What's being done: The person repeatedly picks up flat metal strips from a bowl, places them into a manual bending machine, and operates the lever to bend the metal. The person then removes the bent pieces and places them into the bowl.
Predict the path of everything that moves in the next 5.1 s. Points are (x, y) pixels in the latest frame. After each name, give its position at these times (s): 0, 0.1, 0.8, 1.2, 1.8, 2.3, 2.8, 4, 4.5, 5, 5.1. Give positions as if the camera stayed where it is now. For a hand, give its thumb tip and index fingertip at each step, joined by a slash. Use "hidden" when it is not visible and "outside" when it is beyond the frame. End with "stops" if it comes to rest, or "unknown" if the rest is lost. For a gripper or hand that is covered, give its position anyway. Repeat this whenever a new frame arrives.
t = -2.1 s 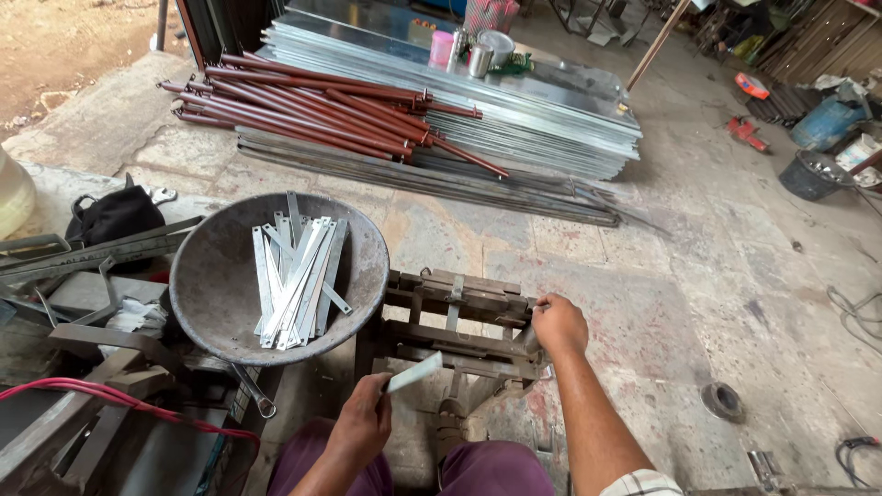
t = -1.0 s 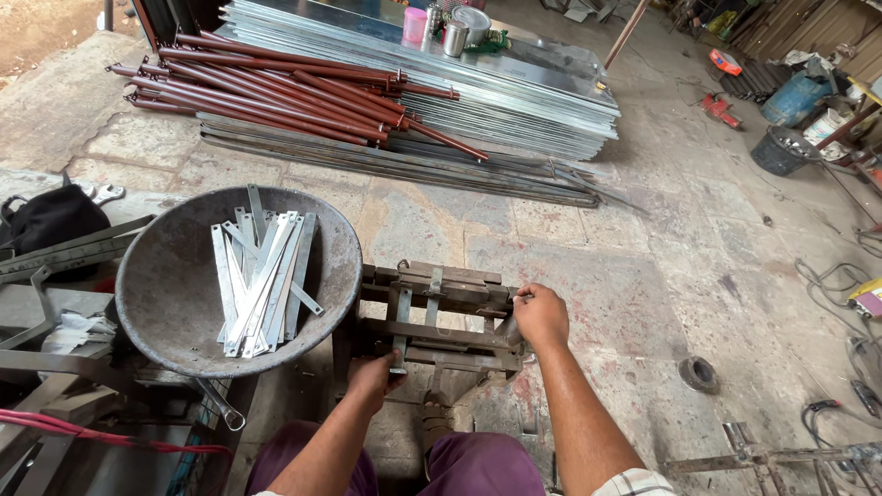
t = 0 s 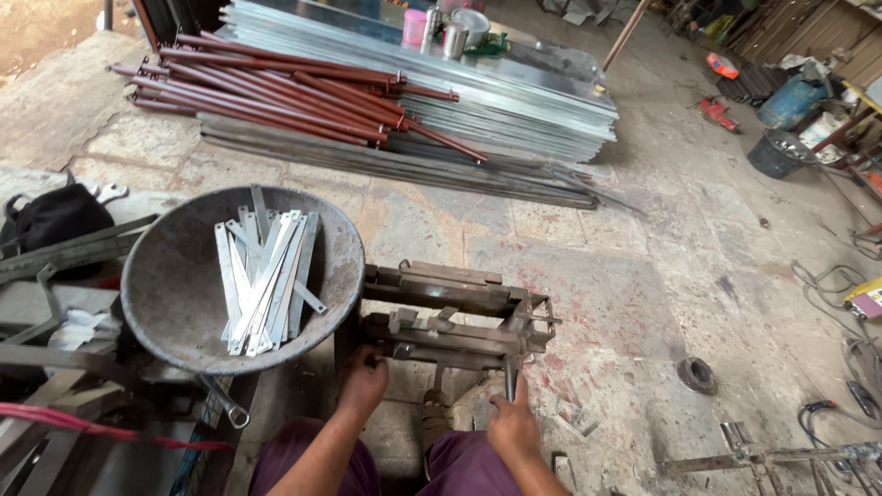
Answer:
flat metal strip with end holes: hidden hidden hidden hidden (273, 261) (396, 351) (390, 384) (399, 344) (398, 347) (395, 346) (367, 375)
bending machine lever: (511, 375) (511, 374) (511, 311) (505, 314) (509, 318) (508, 312) (509, 309) (515, 327) (512, 343) (510, 312) (510, 313)
left hand: (384, 357)/(377, 348) (389, 366)/(386, 349) (379, 381)/(386, 381) (464, 412)/(478, 387) (261, 307)/(264, 305) (374, 404)/(376, 404) (383, 427)/(383, 423) (386, 381)/(396, 352) (386, 375)/(393, 344) (391, 362)/(386, 355) (371, 369)/(373, 351)
right hand: (495, 412)/(492, 395) (497, 407)/(491, 393) (506, 303)/(507, 292) (501, 303)/(505, 295) (508, 300)/(510, 297) (508, 297)/(509, 294) (509, 296)/(511, 292) (508, 341)/(507, 342) (512, 366)/(507, 358) (507, 309)/(507, 303) (507, 308)/(507, 302)

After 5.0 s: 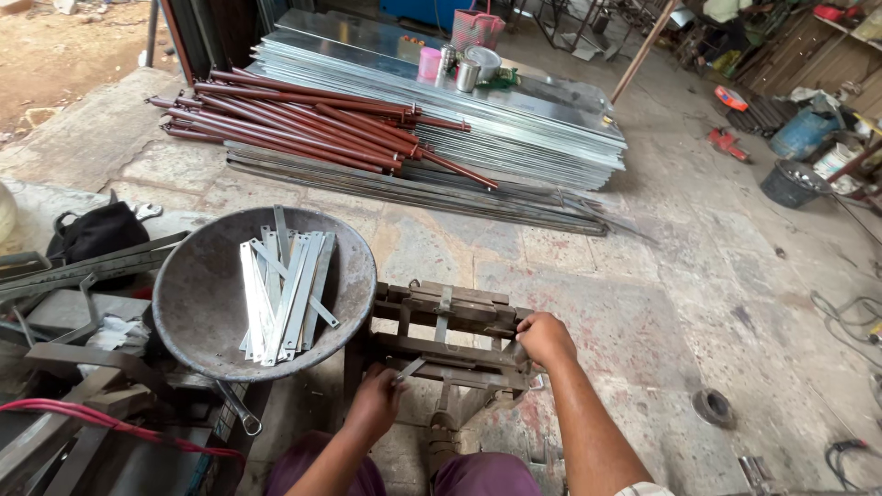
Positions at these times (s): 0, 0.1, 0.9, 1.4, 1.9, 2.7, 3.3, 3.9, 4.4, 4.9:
flat metal strip with end holes: (407, 372) (378, 399) (407, 362) (408, 356) (408, 350) (406, 356) (414, 344) hidden hidden hidden
bending machine lever: (521, 342) (521, 342) (521, 344) (519, 343) (515, 346) (515, 390) (521, 350) stops
left hand: (402, 388)/(397, 380) (383, 394)/(385, 376) (401, 386)/(401, 391) (401, 378)/(400, 379) (401, 378)/(401, 380) (393, 370)/(394, 377) (405, 371)/(406, 367) (501, 485)/(504, 453) (432, 473)/(432, 455) outside/(406, 487)
right hand: (518, 338)/(518, 332) (518, 337)/(518, 331) (520, 337)/(520, 334) (517, 334)/(517, 336) (515, 335)/(516, 336) (504, 434)/(498, 419) (518, 349)/(518, 344) (516, 337)/(519, 335) stops

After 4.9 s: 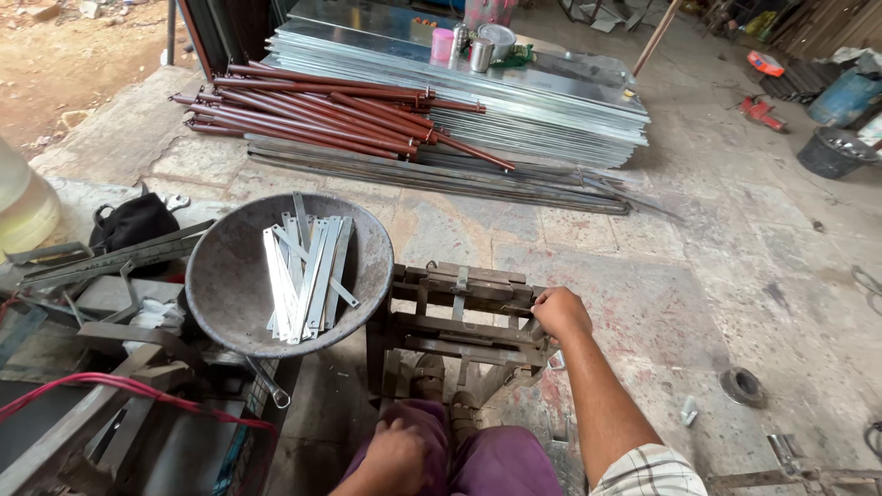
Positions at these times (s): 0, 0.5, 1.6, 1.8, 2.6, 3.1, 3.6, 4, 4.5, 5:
flat metal strip with end holes: hidden hidden hidden hidden hidden hidden hidden (364, 254) (419, 402) (423, 397)
left hand: (432, 470)/(427, 449) outside/(411, 491) (466, 430)/(467, 431) (462, 378)/(452, 371) (432, 405)/(395, 413) (417, 426)/(409, 403) (323, 289)/(317, 283) (347, 310)/(351, 304) (419, 421)/(420, 405) (423, 412)/(421, 402)
right hand: (535, 309)/(537, 307) (535, 309)/(538, 308) (544, 311)/(544, 309) (553, 309)/(549, 306) (548, 300)/(546, 305) (547, 304)/(546, 302) stops

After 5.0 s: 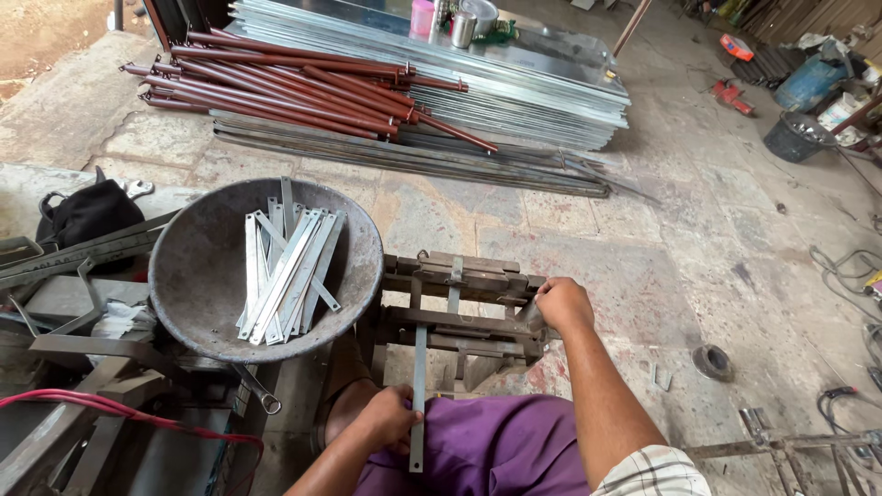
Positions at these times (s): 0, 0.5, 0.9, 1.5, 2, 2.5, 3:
flat metal strip with end holes: (419, 397) (413, 393) (411, 393) (415, 392) (419, 355) (421, 340) (422, 340)
left hand: (420, 413)/(416, 401) (415, 404)/(412, 395) (414, 401)/(410, 393) (415, 401)/(409, 390) (415, 370)/(414, 364) (420, 350)/(420, 349) (421, 351)/(421, 351)
right hand: (538, 298)/(540, 296) (538, 295)/(539, 295) (537, 294)/(538, 295) (535, 294)/(536, 295) (536, 286)/(538, 290) (532, 286)/(532, 289) (530, 329)/(533, 329)

